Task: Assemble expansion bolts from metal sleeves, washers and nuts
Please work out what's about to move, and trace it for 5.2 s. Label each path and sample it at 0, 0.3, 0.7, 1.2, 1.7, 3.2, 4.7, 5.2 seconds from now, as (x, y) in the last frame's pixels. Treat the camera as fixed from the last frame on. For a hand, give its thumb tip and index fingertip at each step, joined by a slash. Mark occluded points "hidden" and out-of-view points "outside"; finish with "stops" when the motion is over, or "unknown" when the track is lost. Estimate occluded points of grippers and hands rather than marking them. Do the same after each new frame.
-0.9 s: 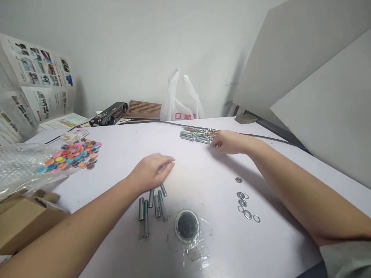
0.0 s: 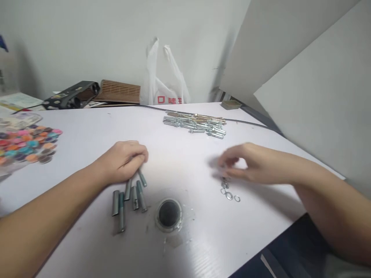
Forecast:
threaded steel bolt: (142, 178) (142, 178) (145, 185) (128, 129) (110, 135) (140, 152) (147, 153) (147, 152)
metal sleeve: (134, 198) (134, 198) (134, 198) (134, 198) (134, 196) (146, 151) (150, 155) (150, 154)
left hand: (144, 159)/(147, 164) (136, 170)/(148, 166) (143, 179)/(143, 176) (133, 133)/(136, 140) (132, 130)/(136, 137) (155, 159)/(150, 163) (156, 153)/(155, 152) (156, 154)/(154, 153)

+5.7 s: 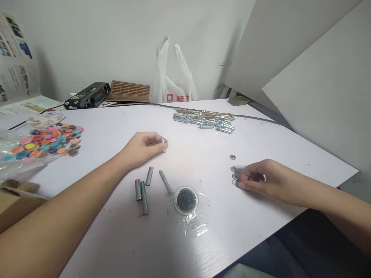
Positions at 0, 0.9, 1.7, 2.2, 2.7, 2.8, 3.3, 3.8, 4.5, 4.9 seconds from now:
threaded steel bolt: (163, 143) (162, 142) (164, 142) (164, 142) (162, 143) (163, 143) (163, 143) (164, 142) (159, 151) (162, 144)
flat metal washer: (239, 183) (162, 141) (163, 143) (164, 144) (163, 143) (165, 143) (164, 144) (164, 143) hidden hidden
thin ring washer: (238, 171) (238, 171) (239, 171) (227, 145) (164, 140) (165, 139) (165, 142) (164, 141) hidden hidden
steel hex nut: (235, 177) (235, 177) (235, 177) (235, 177) (235, 177) (235, 177) (235, 177) (235, 177) (160, 151) (163, 142)
right hand: (241, 182)/(249, 190) (163, 139)/(179, 144) (240, 172)/(241, 174) (226, 149)/(228, 150) (167, 141)/(166, 142) (166, 140)/(165, 141) (200, 150)/(203, 151) (235, 161)/(240, 162) (166, 152)/(155, 153) (169, 144)/(161, 146)

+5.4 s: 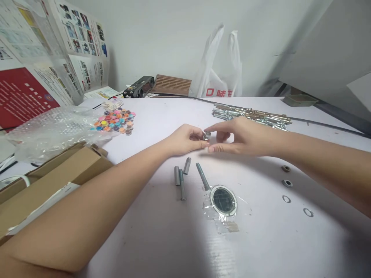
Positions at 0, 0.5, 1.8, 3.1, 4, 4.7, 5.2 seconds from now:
threaded steel bolt: (206, 137) (203, 136) (230, 111) (230, 125) stops
threaded steel bolt: (202, 176) (202, 176) (202, 176) (201, 148) (201, 143) (214, 143) (212, 140)
metal sleeve: hidden hidden (230, 110) (234, 125) stops
metal sleeve: (187, 165) (187, 165) (187, 165) (187, 165) (206, 160) (220, 137) (215, 137)
steel hex nut: (207, 135) (204, 136) hidden (225, 124) stops
left hand: (210, 145)/(203, 146) (209, 144)/(205, 145) (209, 134)/(207, 136) (208, 138)/(206, 142) (208, 131)/(198, 136) (220, 150)/(213, 149) (220, 152)/(212, 152)
right hand: (212, 149)/(213, 141) (222, 131)/(240, 147) (237, 112)/(245, 118) (202, 157)/(222, 162) (202, 154)/(215, 162) (224, 144)/(220, 142) (218, 144)/(214, 141)

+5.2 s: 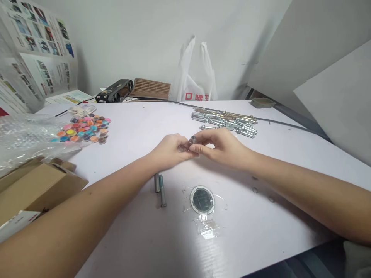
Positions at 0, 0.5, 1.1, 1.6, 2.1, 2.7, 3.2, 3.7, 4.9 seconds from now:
metal sleeve: (192, 141) (189, 150) (190, 148) (188, 149) (187, 150) (189, 151) hidden hidden hidden
thin ring washer: (254, 190) (254, 190) (243, 188) (198, 144) (191, 148) (191, 149) hidden hidden (190, 150)
steel hex nut: (255, 176) (255, 176) (255, 176) (255, 176) (255, 176) (228, 158) (189, 146) (189, 146) (191, 149)
left hand: (198, 155)/(190, 156) (195, 159)/(191, 158) (196, 155)/(192, 156) (194, 158)/(191, 159) (195, 157)/(192, 158) (194, 158)/(192, 160) stops
right hand: (193, 149)/(191, 145) (260, 190)/(264, 195) (245, 189)/(254, 194) (200, 145)/(208, 153) (224, 151)/(234, 158) (226, 162)/(227, 164) (193, 152)/(187, 149) (194, 150)/(185, 147) (208, 138)/(219, 156)

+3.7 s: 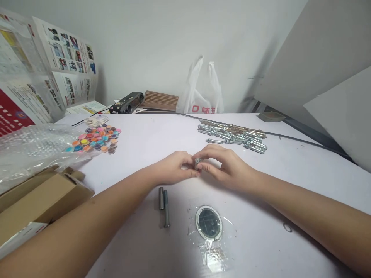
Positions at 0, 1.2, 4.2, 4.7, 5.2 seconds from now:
threaded steel bolt: (195, 162) (196, 164) hidden (205, 133) (215, 127)
right hand: (202, 165)/(193, 161) (217, 155)/(228, 173) (266, 151)/(262, 143) (263, 148)/(260, 145) (262, 147)/(259, 144)

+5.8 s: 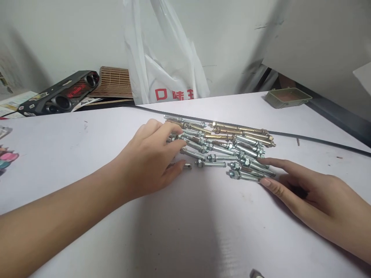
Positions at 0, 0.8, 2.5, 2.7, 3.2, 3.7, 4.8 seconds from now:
threaded steel bolt: (173, 138) (170, 141) (194, 168) (194, 173) (200, 196) (180, 176) (187, 154)
metal sleeve: hidden hidden (198, 172) (200, 177) (206, 199) (184, 179) (192, 155)
thin ring washer: hidden hidden (187, 158) (187, 161) (191, 175) hidden hidden
steel hex nut: hidden hidden (185, 156) (184, 159) (187, 173) (169, 160) (176, 150)
assembled silver expansion bolt: hidden hidden hidden (225, 204) (218, 199) (213, 183) (213, 180)
left hand: (179, 160)/(183, 150) (170, 157)/(178, 155) (178, 150)/(182, 154) (177, 151)/(182, 156) (180, 160)/(187, 167) (164, 152)/(169, 158) (156, 152)/(163, 139)

